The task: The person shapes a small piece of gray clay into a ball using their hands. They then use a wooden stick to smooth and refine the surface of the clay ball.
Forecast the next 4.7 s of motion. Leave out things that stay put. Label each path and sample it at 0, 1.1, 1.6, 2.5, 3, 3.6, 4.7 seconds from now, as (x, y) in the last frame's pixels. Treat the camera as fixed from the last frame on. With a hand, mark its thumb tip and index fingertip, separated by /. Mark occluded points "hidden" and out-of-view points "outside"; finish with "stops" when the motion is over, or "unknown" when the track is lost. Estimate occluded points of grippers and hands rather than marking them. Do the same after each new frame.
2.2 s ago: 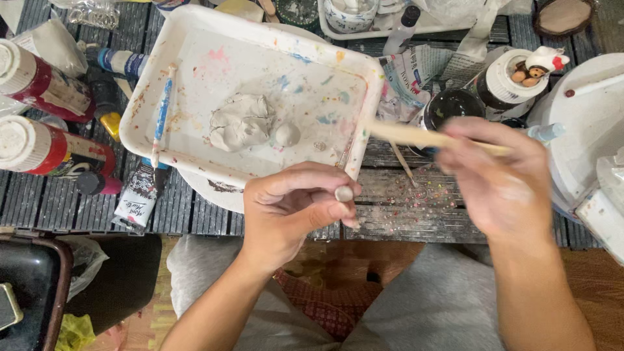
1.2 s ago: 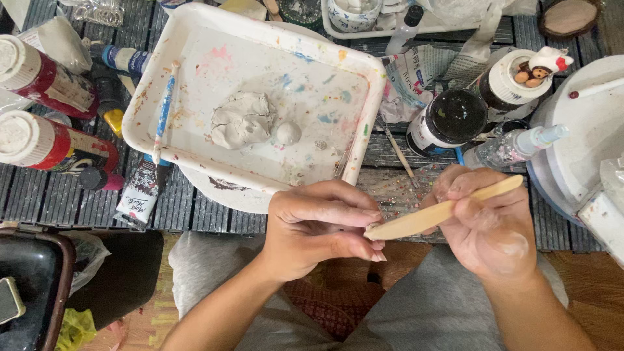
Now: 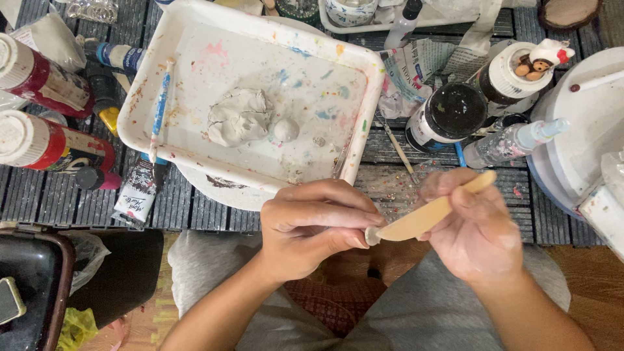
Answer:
small gray clay piece: (371, 235) (376, 235) (374, 231) (377, 232) (371, 206) stops
wooden sculpting knife: (437, 209) (484, 221) (481, 226) (487, 221) (485, 217) (469, 224) (477, 235)
left hand: (364, 239)/(372, 222) (361, 235)/(376, 225) (357, 231)/(375, 222) (363, 235)/(371, 220) (357, 211)/(370, 193) (351, 200)/(372, 188) (360, 206)/(380, 196)
right hand: (465, 196)/(445, 198) (498, 223)/(485, 219) (495, 222)/(483, 218) (503, 218)/(488, 214) (506, 223)/(500, 206) (484, 239)/(481, 212) (490, 243)/(481, 226)

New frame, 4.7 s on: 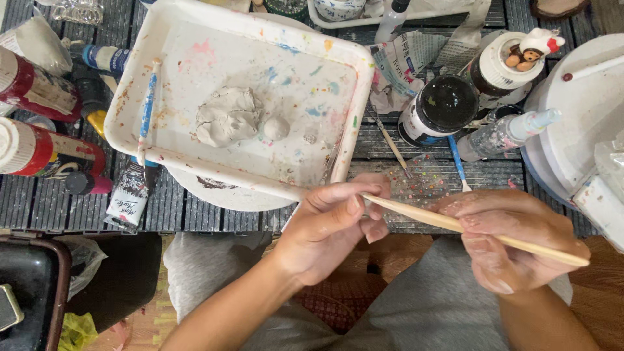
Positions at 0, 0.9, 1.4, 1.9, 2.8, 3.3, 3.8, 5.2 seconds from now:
small gray clay piece: (362, 199) (361, 204) (367, 207) (365, 199) (373, 210) (368, 204) (361, 202) (366, 205)
wooden sculpting knife: (471, 229) (459, 225) (463, 208) (437, 189) (447, 192) (444, 189) (421, 194) (434, 187)
left hand: (353, 204)/(374, 192) (353, 209)/(367, 190) (356, 209)/(369, 200) (355, 203)/(370, 189) (365, 213)/(377, 199) (365, 216)/(373, 198) (361, 213)/(361, 195) (368, 219)/(373, 194)
right hand: (484, 236)/(475, 219) (475, 236)/(472, 215) (481, 209)/(474, 205) (459, 182)/(441, 180) (471, 180)/(450, 183) (461, 181)/(444, 180) (444, 186)/(427, 187) (455, 174)/(440, 178)

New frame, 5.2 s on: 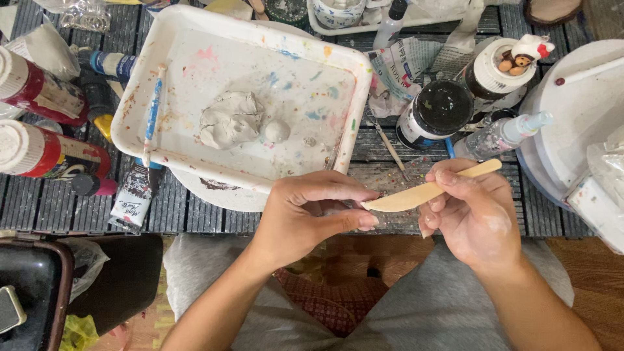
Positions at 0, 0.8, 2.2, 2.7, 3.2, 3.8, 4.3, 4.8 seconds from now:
wooden sculpting knife: (432, 189) (442, 188) (454, 210) (461, 228) (457, 238) (463, 252) (452, 251) (460, 249)
left hand: (367, 220)/(372, 195) (357, 210)/(366, 195) (352, 212)/(366, 199) (351, 213)/(364, 199) (350, 211)/(360, 199) (343, 213)/(357, 199) (342, 213)/(351, 199) (344, 206)/(359, 181)
right hand: (452, 177)/(438, 181) (459, 178)/(444, 178) (470, 214)/(456, 205) (464, 232)/(459, 220) (456, 246)/(454, 228) (461, 263)/(460, 244) (443, 265)/(446, 250) (450, 269)/(447, 245)

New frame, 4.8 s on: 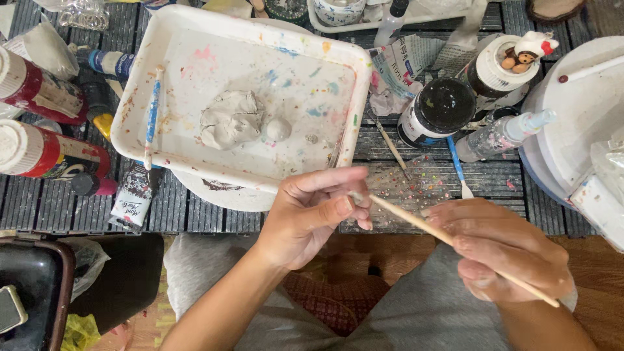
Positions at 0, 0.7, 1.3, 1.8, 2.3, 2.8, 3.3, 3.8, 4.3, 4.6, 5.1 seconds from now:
small gray clay piece: (357, 198) (349, 190) (351, 187) (353, 182) (350, 179) (349, 178) (345, 180) (354, 193) (359, 197) (358, 191) (353, 180)
wooden sculpting knife: (462, 248) (403, 246) (408, 248) (422, 241) (431, 239) (424, 240) (421, 240) (446, 212) (445, 195) (463, 214) (422, 243)
left hand: (345, 206)/(360, 179) (338, 199)/(343, 188) (343, 197)/(353, 178) (345, 198)/(352, 176) (339, 186)/(349, 169) (339, 187)/(349, 170) (335, 187)/(345, 172) (344, 198)/(359, 183) (348, 200)/(362, 188) (344, 194)/(359, 181) (342, 188)/(354, 172)
right hand: (452, 268)/(449, 244) (392, 264)/(401, 250) (398, 263)/(409, 245) (410, 264)/(414, 239) (431, 255)/(432, 229) (417, 250)/(423, 230) (402, 260)/(407, 231) (471, 219)/(444, 202) (476, 189)/(450, 188) (486, 219)/(467, 205) (408, 254)/(420, 234)

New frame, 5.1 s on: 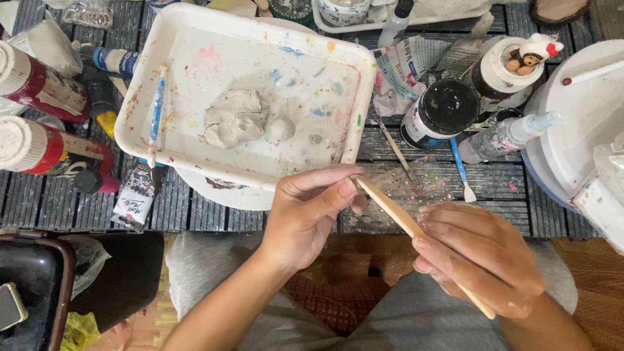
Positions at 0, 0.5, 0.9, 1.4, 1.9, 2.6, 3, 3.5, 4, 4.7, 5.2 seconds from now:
small gray clay piece: (356, 180) (363, 191) (362, 193) (360, 194) (366, 197) (373, 228) (375, 237) (375, 241) (379, 258) (368, 237) (370, 258)
wooden sculpting knife: (425, 244) (466, 241) (461, 247) (451, 253) (489, 227) (480, 241) (479, 237) (473, 262) (476, 255) (499, 235) (490, 252)
left hand: (345, 188)/(357, 172) (353, 197)/(362, 180) (354, 199)/(366, 184) (354, 201)/(364, 187) (351, 198)/(369, 191) (362, 230)/(372, 220) (362, 236)/(373, 226) (358, 236)/(373, 232) (362, 253)/(377, 252) (362, 248)/(365, 227) (365, 266)/(357, 248)
right hand: (411, 254)/(423, 235) (457, 256)/(458, 231) (451, 260)/(455, 232) (441, 271)/(445, 246) (517, 230)/(497, 212) (487, 250)/(465, 234) (494, 238)/(473, 229) (477, 288)/(466, 261) (490, 266)/(472, 247) (514, 242)/(499, 225) (511, 259)/(485, 238)

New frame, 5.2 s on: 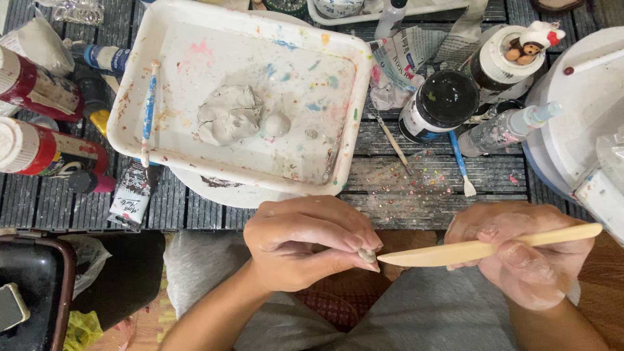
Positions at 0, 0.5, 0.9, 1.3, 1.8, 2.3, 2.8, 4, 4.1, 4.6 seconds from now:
small gray clay piece: (368, 255) (371, 260) (372, 245) (373, 232) (372, 225) (378, 225) stops
wooden sculpting knife: (489, 247) (480, 240) (500, 252) (478, 273) (508, 237) (497, 226) (501, 228) (501, 237) stops
left hand: (362, 263)/(354, 245) (366, 266)/(360, 245) (371, 251)/(368, 227) (376, 243)/(372, 216) (375, 238)/(372, 215) (376, 238)/(383, 215) (377, 242)/(384, 210) (376, 241)/(384, 194) (376, 241)/(386, 197) (376, 236)/(384, 192)
right hand: (511, 253)/(484, 233) (501, 242)/(477, 225) (510, 255)/(492, 242) (473, 306)/(465, 278) (534, 253)/(518, 227) (518, 226)/(493, 211) (520, 224)/(496, 210) (503, 229)/(492, 217) (500, 226)/(488, 213) (507, 232)/(493, 215)

